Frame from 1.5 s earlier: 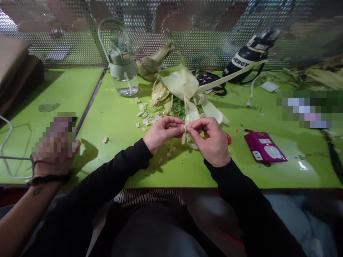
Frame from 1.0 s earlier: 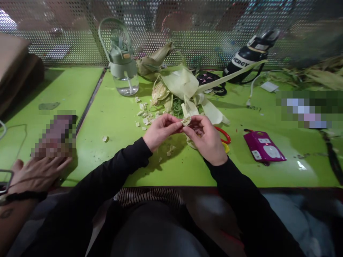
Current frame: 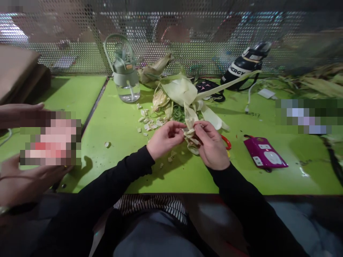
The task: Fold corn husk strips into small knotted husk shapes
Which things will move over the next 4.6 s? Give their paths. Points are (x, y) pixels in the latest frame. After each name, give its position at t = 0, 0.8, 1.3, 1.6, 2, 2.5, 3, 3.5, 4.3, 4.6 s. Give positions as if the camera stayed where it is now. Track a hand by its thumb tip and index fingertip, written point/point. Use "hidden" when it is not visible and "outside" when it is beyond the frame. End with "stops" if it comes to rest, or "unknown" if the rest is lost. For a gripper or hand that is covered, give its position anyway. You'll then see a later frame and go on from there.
knotted corn husk strips: (189, 133) (190, 137) (190, 137) (192, 137) (194, 137) (190, 138) (186, 137) (182, 137) (180, 137) (177, 135)
left hand: (184, 136)/(185, 130) (188, 137)/(188, 138) (190, 134)/(185, 134) (188, 134)/(186, 135) (193, 137)/(187, 135) (187, 142)/(184, 143) (185, 140)/(182, 139) (189, 146)/(181, 139) (182, 141)/(178, 138) (187, 143)/(178, 138)
right hand: (195, 126)/(192, 127) (195, 127)/(190, 131) (186, 135)/(188, 134) (189, 132)/(192, 132) (196, 126)/(195, 129) (189, 129)/(190, 132) (186, 130)/(188, 132) (188, 129)/(180, 127) (187, 132)/(180, 140) (180, 142)/(187, 153)

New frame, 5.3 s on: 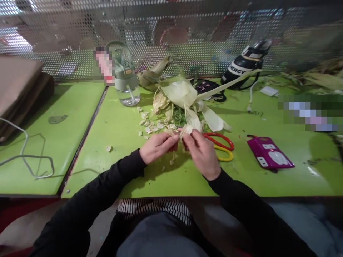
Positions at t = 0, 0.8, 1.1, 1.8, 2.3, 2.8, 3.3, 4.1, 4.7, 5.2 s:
knotted corn husk strips: (181, 133) (183, 137) (183, 143) (185, 142) (175, 129) (177, 133) (173, 132) (177, 134) (182, 140) (181, 140)
left hand: (182, 134)/(175, 148) (184, 135)/(179, 141) (196, 151)/(183, 142) (188, 145)/(185, 148) (180, 132)/(174, 128) (182, 133)/(177, 131) (177, 131)/(176, 133) (185, 138)/(179, 141) (185, 140)/(182, 144) (185, 141)/(180, 139)
right hand: (183, 133)/(181, 138) (189, 132)/(186, 137) (189, 134)/(187, 139) (190, 132)/(188, 139) (173, 138)/(174, 143) (171, 142)/(176, 152) (181, 141)/(181, 147) (180, 141)/(181, 145) (187, 137)/(184, 132) (184, 140)/(185, 142)

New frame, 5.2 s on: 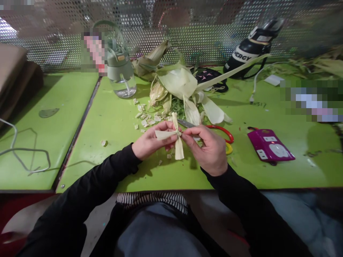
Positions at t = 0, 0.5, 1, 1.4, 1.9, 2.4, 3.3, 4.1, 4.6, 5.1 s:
knotted corn husk strips: (178, 134) (180, 140) (179, 143) (181, 148) (177, 133) (176, 131) (178, 134) (178, 131) (179, 133) (174, 132)
left hand: (181, 135)/(177, 132) (183, 140)/(182, 144) (185, 142)/(183, 149) (188, 148)/(186, 155) (182, 136)/(176, 132) (179, 133)/(172, 131) (182, 135)/(174, 143) (178, 134)/(177, 136) (178, 134)/(180, 136) (180, 133)/(173, 136)
right hand: (181, 134)/(183, 136) (183, 135)/(179, 135) (180, 132)/(183, 142) (181, 131)/(185, 141) (180, 132)/(182, 133) (178, 134)/(179, 135) (181, 136)/(178, 136) (181, 142)/(175, 140) (175, 148)/(169, 148) (178, 132)/(174, 124)

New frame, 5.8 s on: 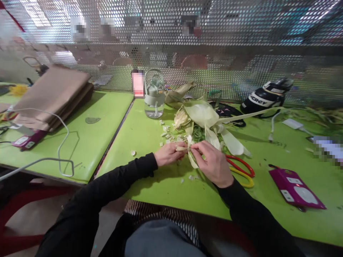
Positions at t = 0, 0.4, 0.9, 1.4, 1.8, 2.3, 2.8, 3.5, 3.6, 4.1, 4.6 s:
knotted corn husk strips: (189, 148) (188, 149) (189, 149) (187, 149) (187, 150) (188, 150) (181, 146) (183, 152) (183, 152) (184, 150) (180, 147)
left hand: (190, 151)/(183, 157) (194, 151)/(186, 152) (190, 150)/(188, 150) (190, 147)/(187, 148) (190, 148)/(187, 146) (192, 148)/(186, 148) (184, 148)/(181, 143) (185, 154)/(183, 149) (183, 154)/(182, 149) (187, 154)/(185, 149) (180, 147)/(177, 145)
right hand: (192, 149)/(191, 153) (193, 149)/(191, 149) (191, 151)/(190, 150) (186, 157)/(181, 154) (188, 156)/(184, 155) (190, 156)/(188, 156) (186, 155)/(186, 152) (186, 155)/(186, 155) (187, 154)/(186, 156) (186, 153)/(188, 154) (189, 156)/(186, 149)

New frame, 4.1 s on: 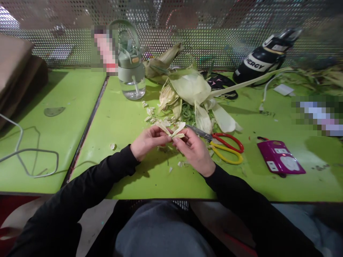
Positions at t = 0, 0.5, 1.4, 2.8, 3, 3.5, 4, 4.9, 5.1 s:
knotted corn husk strips: (171, 135) (167, 131) (174, 135) (170, 137) (169, 135) (173, 136) (173, 142) (174, 139) (175, 138)
left hand: (174, 140)/(172, 133) (167, 131)/(164, 129) (179, 143)/(173, 137) (173, 139)/(167, 135) (175, 145)/(170, 137) (176, 141)/(172, 144) (179, 141)/(173, 142) (178, 148)/(173, 140) (179, 145)/(172, 140)
right hand: (173, 139)/(176, 138) (177, 141)/(173, 133) (177, 135)/(175, 135) (174, 139)/(170, 139) (172, 139)/(172, 139) (173, 138)/(172, 128) (178, 137)/(171, 135) (178, 142)/(180, 143) (177, 142)/(180, 142)

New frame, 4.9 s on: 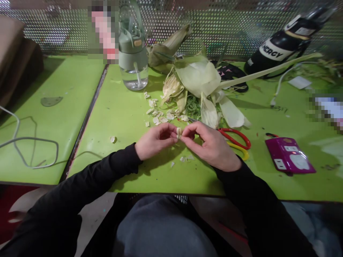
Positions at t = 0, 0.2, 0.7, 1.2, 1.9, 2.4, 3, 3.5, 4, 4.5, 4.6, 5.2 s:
knotted corn husk strips: (178, 133) (179, 132) (179, 134) (179, 133) (181, 133) (185, 137) (184, 137) (180, 129) (181, 134) (182, 133) (183, 132) (179, 126)
left hand: (182, 142)/(176, 134) (183, 139)/(176, 134) (180, 142)/(176, 131) (182, 137)/(175, 133) (184, 136)/(177, 132) (188, 144)/(180, 137) (187, 138)/(179, 137) (181, 130)/(175, 131) (184, 135)/(177, 133) (189, 139)/(178, 134) (187, 137)/(178, 133) (178, 132)/(167, 130)
right hand: (182, 137)/(184, 137) (181, 136)/(184, 136) (181, 135)/(183, 136) (184, 135)/(180, 136) (186, 134)/(184, 136) (193, 140)/(188, 143) (189, 136)/(190, 137) (185, 132)/(184, 130) (185, 133)/(182, 135) (186, 131)/(183, 133) (186, 131)/(184, 130) (185, 132)/(187, 127)

